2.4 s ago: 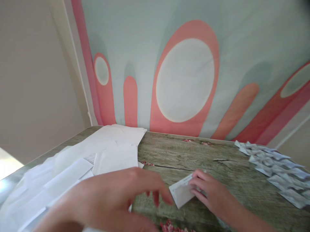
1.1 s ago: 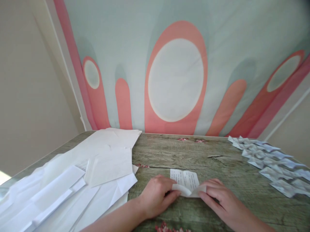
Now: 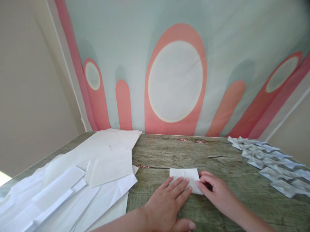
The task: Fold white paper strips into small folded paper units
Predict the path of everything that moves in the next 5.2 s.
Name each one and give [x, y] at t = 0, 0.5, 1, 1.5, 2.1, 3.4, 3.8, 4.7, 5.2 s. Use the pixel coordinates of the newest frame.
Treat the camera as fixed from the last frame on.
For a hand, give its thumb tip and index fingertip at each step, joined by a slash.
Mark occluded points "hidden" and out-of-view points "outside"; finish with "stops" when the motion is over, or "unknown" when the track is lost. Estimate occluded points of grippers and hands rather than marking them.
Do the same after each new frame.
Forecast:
right hand: [198, 182]/[203, 191] [198, 183]/[195, 171] [195, 184]/[188, 173] [193, 176]/[185, 170] [190, 180]/[183, 174] [195, 177]/[193, 175] [195, 178]/[190, 173] [195, 189]/[190, 193] [202, 202]/[187, 193]

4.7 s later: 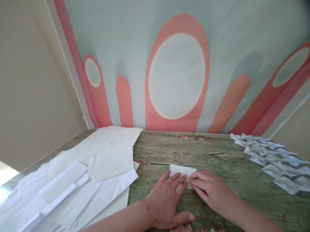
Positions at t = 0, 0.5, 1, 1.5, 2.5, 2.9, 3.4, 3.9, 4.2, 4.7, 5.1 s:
left hand: [197, 223]/[192, 185] [196, 223]/[187, 185] [196, 222]/[184, 185] [195, 222]/[184, 185] [187, 213]/[175, 183] [184, 208]/[173, 183] [186, 204]/[182, 186] [186, 205]/[182, 186] [185, 205]/[182, 188] [185, 203]/[186, 184] [186, 205]/[185, 184]
right hand: [195, 184]/[190, 189] [201, 197]/[187, 189] [196, 196]/[187, 187] [209, 200]/[202, 197] [198, 197]/[187, 187] [206, 192]/[197, 188] [201, 192]/[197, 196] [195, 192]/[192, 197] [194, 188]/[192, 195] [193, 180]/[195, 189] [191, 180]/[196, 186]

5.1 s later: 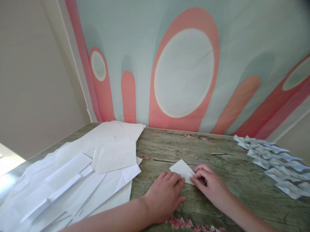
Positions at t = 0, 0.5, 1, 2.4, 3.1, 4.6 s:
left hand: [187, 201]/[187, 181] [188, 201]/[187, 181] [188, 202]/[186, 181] [186, 199]/[186, 180] [174, 196]/[185, 182] [178, 194]/[184, 183]
right hand: [193, 178]/[197, 184] [194, 178]/[198, 184] [194, 177]/[198, 183] [194, 178]/[198, 182] [194, 178]/[198, 182] [209, 195]/[204, 197]

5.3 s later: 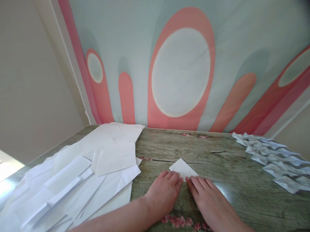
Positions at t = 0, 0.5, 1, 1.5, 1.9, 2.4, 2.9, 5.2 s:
left hand: [179, 192]/[183, 181] [178, 193]/[181, 182] [172, 178]/[178, 172] [176, 187]/[181, 184] [178, 188]/[180, 188] unknown
right hand: [200, 192]/[188, 181] [202, 192]/[193, 187] [205, 193]/[190, 180] [202, 185]/[189, 177] [199, 183]/[188, 178] [201, 187]/[188, 178] [201, 184]/[188, 179] [200, 189]/[187, 181]

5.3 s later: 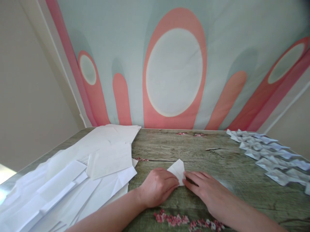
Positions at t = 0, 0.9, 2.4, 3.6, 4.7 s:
right hand: [198, 190]/[182, 183] [214, 190]/[183, 182] [210, 203]/[183, 186] [213, 203]/[182, 186] [214, 201]/[185, 186]

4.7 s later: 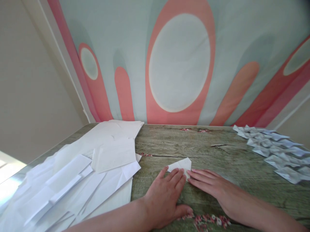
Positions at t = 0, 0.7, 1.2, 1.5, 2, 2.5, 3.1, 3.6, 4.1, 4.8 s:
left hand: [197, 215]/[189, 179] [192, 208]/[190, 177] [190, 205]/[189, 177] [189, 205]/[189, 177] [183, 200]/[186, 176] [177, 194]/[181, 173] [171, 186]/[172, 167] [189, 198]/[184, 174] [192, 206]/[187, 177] [191, 204]/[189, 179]
right hand: [219, 197]/[189, 181] [214, 198]/[187, 183] [207, 191]/[185, 181] [205, 190]/[185, 182] [205, 193]/[184, 181] [207, 196]/[184, 181] [205, 197]/[183, 180] [204, 198]/[183, 182] [202, 187]/[185, 180] [213, 172]/[193, 165]

